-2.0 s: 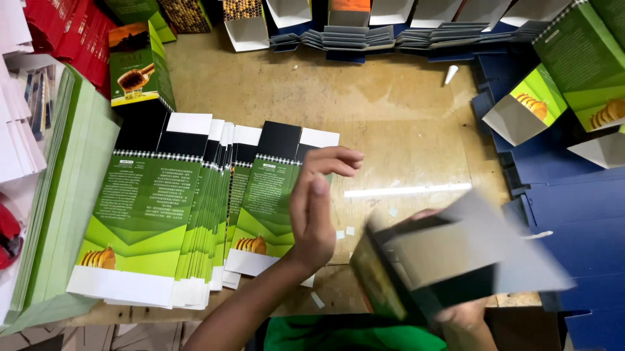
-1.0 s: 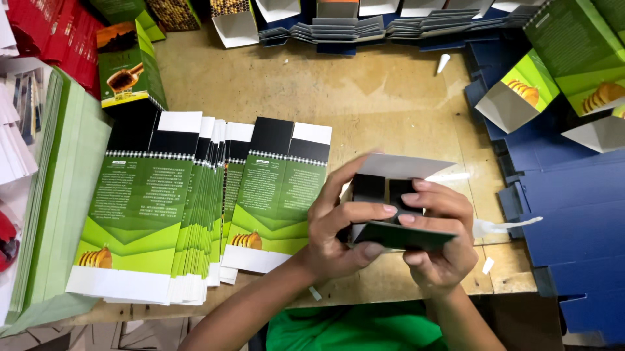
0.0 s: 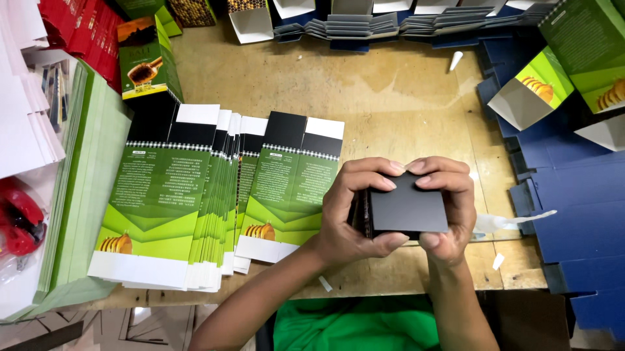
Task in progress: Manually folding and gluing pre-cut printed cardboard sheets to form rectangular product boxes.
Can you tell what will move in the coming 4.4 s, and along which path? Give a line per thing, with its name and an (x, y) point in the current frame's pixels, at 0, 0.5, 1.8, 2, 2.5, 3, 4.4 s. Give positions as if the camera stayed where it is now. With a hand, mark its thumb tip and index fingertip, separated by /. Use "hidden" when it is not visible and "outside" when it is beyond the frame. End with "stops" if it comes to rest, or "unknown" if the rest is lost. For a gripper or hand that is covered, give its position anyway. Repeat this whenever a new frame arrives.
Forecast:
green and black printed cardboard box: (404, 205) (407, 205) (409, 208) (403, 207) (406, 204) (417, 209) (415, 208)
white glue bottle with long nozzle: (485, 224) (485, 224) (485, 224) (493, 222) (536, 239) (590, 260) (617, 227)
left hand: (413, 239)/(388, 186) (407, 251)/(397, 201) (420, 242)/(402, 208) (420, 242)/(399, 207) (417, 232)/(392, 180) (411, 226)/(397, 176) (410, 225)/(398, 179)
right hand: (424, 245)/(424, 183) (432, 255)/(421, 198) (503, 245)/(579, 234) (476, 217)/(479, 207) unknown

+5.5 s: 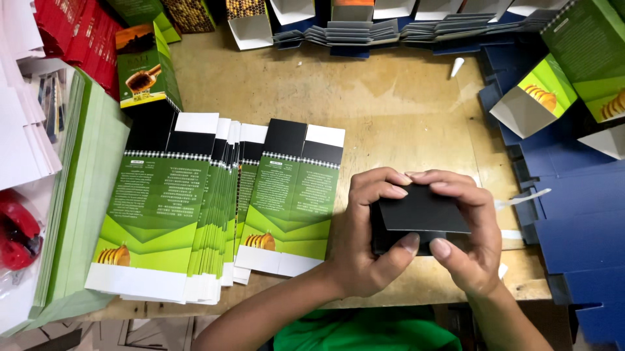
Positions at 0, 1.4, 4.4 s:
green and black printed cardboard box: (292, 197) (292, 197) (296, 222)
left hand: (411, 237)/(398, 193) (413, 265)/(408, 204) (275, 290)/(316, 237)
right hand: (441, 244)/(443, 194) (458, 270)/(425, 211) unknown

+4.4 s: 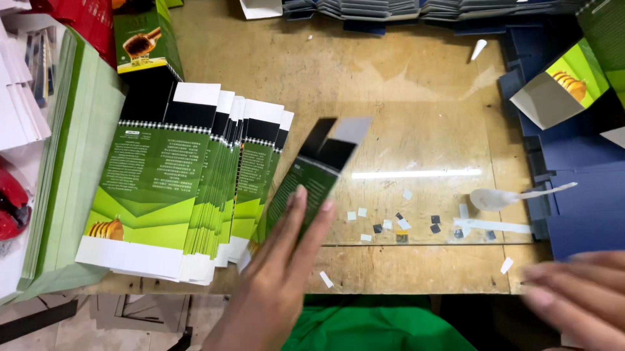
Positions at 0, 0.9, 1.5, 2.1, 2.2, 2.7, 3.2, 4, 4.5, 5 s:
green and black printed cardboard box: (303, 195) (400, 215) (344, 165) (324, 160) (319, 160) (322, 151) (319, 147) (318, 144) (316, 149) (325, 163)
white glue bottle with long nozzle: (492, 199) (492, 199) (492, 199) (507, 216) (498, 226) (467, 290) (417, 252) (457, 272) (463, 217) (465, 220)
left hand: (276, 265)/(324, 212) (405, 280)/(367, 179) (357, 188)/(335, 136) (378, 216)/(356, 155) (378, 247)/(352, 160) (365, 194)/(376, 168) (359, 180)/(374, 172) (360, 178)/(372, 171) (365, 197)/(374, 171) (370, 215)/(381, 199)

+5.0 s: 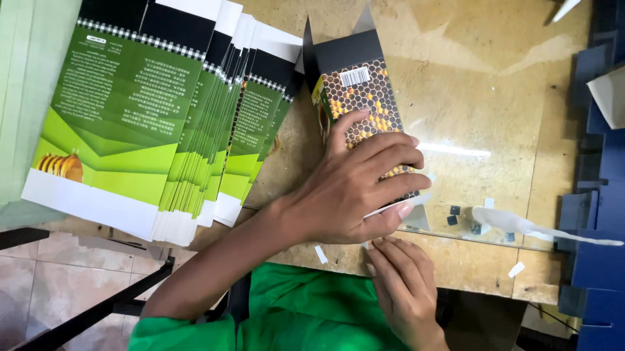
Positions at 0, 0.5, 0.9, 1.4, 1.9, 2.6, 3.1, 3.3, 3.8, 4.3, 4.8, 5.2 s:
green and black printed cardboard box: (363, 127) (361, 124) (361, 127) (365, 135) (386, 142) (374, 121) (350, 128) (359, 125) (355, 118) (354, 116) stops
white glue bottle with long nozzle: (501, 219) (501, 219) (501, 219) (501, 219) (501, 219) (501, 219) (520, 243) (491, 316) (457, 263) (458, 261) (554, 282) (511, 218)
left hand: (409, 205)/(425, 185) (400, 210)/(414, 188) (400, 212)/(414, 190) (408, 216)/(421, 196) (424, 241)/(456, 177) (428, 169)/(440, 155) (395, 193)/(418, 184) (397, 194)/(422, 178) (398, 184)/(425, 174) (399, 183)/(423, 173) stops
right hand: (371, 262)/(369, 247) (376, 243)/(364, 230) (349, 242)/(358, 227) (323, 249)/(360, 216) (396, 251)/(402, 233) (467, 274)/(478, 251) (511, 252)/(525, 230) (491, 315)/(508, 301) (453, 251)/(470, 255) (455, 248)/(469, 252) (588, 302)/(576, 277) (498, 210)/(526, 204)

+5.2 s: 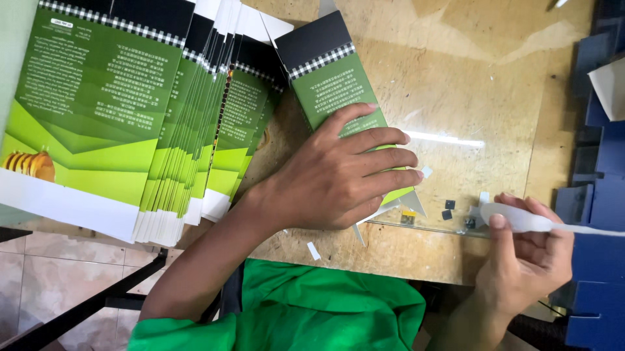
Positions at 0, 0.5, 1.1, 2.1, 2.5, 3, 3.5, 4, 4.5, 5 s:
green and black printed cardboard box: (348, 113) (346, 114) (353, 115) (353, 117) (359, 122) (391, 119) (415, 101) (439, 79) (434, 81) (433, 81)
white glue bottle with long nozzle: (512, 217) (511, 220) (511, 220) (511, 220) (511, 220) (511, 220) (511, 220) (543, 274) (505, 251) (505, 246)
left hand: (395, 186)/(421, 176) (393, 189)/(416, 181) (405, 190)/(421, 180) (402, 191)/(425, 183) (408, 194)/(434, 187) (391, 174)/(437, 147) (445, 259)/(490, 160) (475, 149)/(531, 137) (465, 144)/(487, 144) (461, 138)/(481, 144)
right hand: (499, 210)/(528, 204) (380, 254)/(374, 238) (375, 230)/(366, 219) (384, 225)/(364, 201) (380, 231)/(362, 205) (416, 236)/(413, 205) (521, 261)/(620, 252) (557, 286)/(559, 265) (506, 230)/(518, 239) (505, 223)/(516, 232)

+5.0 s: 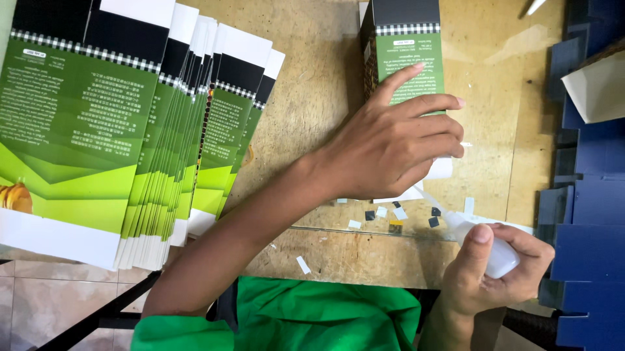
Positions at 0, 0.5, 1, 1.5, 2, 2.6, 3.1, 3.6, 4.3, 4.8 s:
green and black printed cardboard box: (406, 93) (407, 94) (416, 134) (423, 137) (425, 141) (434, 147) (355, 141) (353, 131) (360, 126) (359, 127)
white glue bottle with long nozzle: (488, 250) (573, 269) (516, 227) (516, 227) (516, 227) (516, 227) (516, 227) (516, 237) (486, 274) (486, 275)
left hand: (437, 148)/(456, 153) (438, 157)/(461, 154) (460, 226)/(484, 211) (467, 226)/(489, 214) (469, 226)/(487, 218) (459, 308)/(535, 210) (459, 181)/(426, 169) (458, 192)/(399, 178) (467, 188)/(410, 173) (465, 189)/(408, 172)
right hand: (486, 228)/(498, 236) (576, 286)/(605, 259) (499, 294)/(508, 288) (398, 255)/(403, 248) (363, 256)/(397, 233) (435, 258)/(457, 235) (480, 294)/(500, 261) (510, 245)/(523, 239) (486, 259)/(496, 257) (488, 259)/(496, 259)

